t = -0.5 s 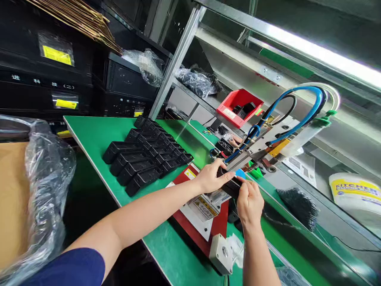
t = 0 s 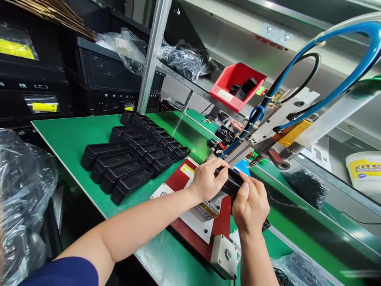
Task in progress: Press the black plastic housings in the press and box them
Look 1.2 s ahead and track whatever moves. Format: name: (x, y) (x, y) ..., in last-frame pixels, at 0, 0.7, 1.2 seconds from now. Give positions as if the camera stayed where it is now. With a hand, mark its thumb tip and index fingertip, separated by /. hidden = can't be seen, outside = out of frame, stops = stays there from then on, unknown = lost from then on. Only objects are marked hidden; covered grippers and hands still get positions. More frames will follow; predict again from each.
left hand: (226, 168)/(230, 170) (229, 181)/(225, 167) (237, 188)/(228, 165)
right hand: (245, 185)/(240, 173) (251, 180)/(238, 173) (278, 175)/(248, 174)

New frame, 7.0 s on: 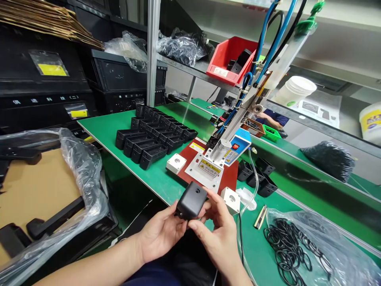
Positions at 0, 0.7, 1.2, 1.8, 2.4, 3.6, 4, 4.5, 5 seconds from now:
black plastic housing: (192, 201) (196, 209) (197, 215) (200, 213) (205, 193) (231, 143) stops
right hand: (190, 220)/(204, 189) (218, 198)/(209, 195) (219, 198)/(209, 210) (217, 196)/(209, 206) (220, 196)/(217, 182) (239, 141)/(236, 141) (240, 141)/(236, 142) (239, 141)/(236, 142) (239, 144)/(234, 145)

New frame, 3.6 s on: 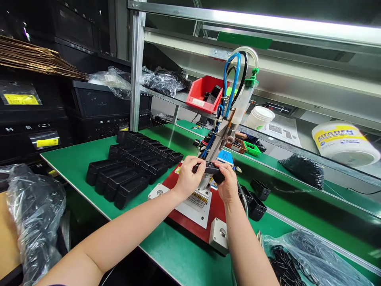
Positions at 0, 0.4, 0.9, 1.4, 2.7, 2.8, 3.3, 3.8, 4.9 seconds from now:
left hand: (204, 163)/(205, 165) (204, 164)/(206, 164) (201, 165)/(204, 165) (202, 160)/(205, 163) (205, 153)/(205, 159) (204, 154)/(205, 160) (200, 159)/(202, 163) (189, 175)/(192, 165) (163, 235)/(164, 233)
right hand: (220, 167)/(216, 166) (220, 166)/(217, 167) (220, 166)/(216, 167) (219, 169)/(216, 170) (223, 165)/(218, 167) (221, 167)/(217, 168) (219, 173)/(214, 172) (230, 191)/(231, 181) (284, 272)/(284, 267)

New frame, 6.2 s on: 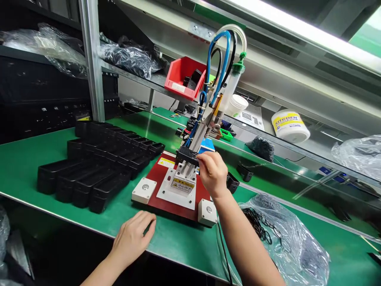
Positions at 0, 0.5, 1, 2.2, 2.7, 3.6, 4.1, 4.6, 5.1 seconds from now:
left hand: (153, 221)/(156, 221) (153, 221)/(156, 222) (153, 220)/(156, 222) (148, 200)/(151, 190) (149, 198)/(151, 190) (148, 199)/(152, 191) (147, 199)/(149, 190) (141, 198)/(141, 191) (140, 198)/(141, 191)
right hand: (203, 159)/(197, 159) (203, 158)/(194, 158) (190, 162)/(191, 151) (208, 217)/(208, 208) stops

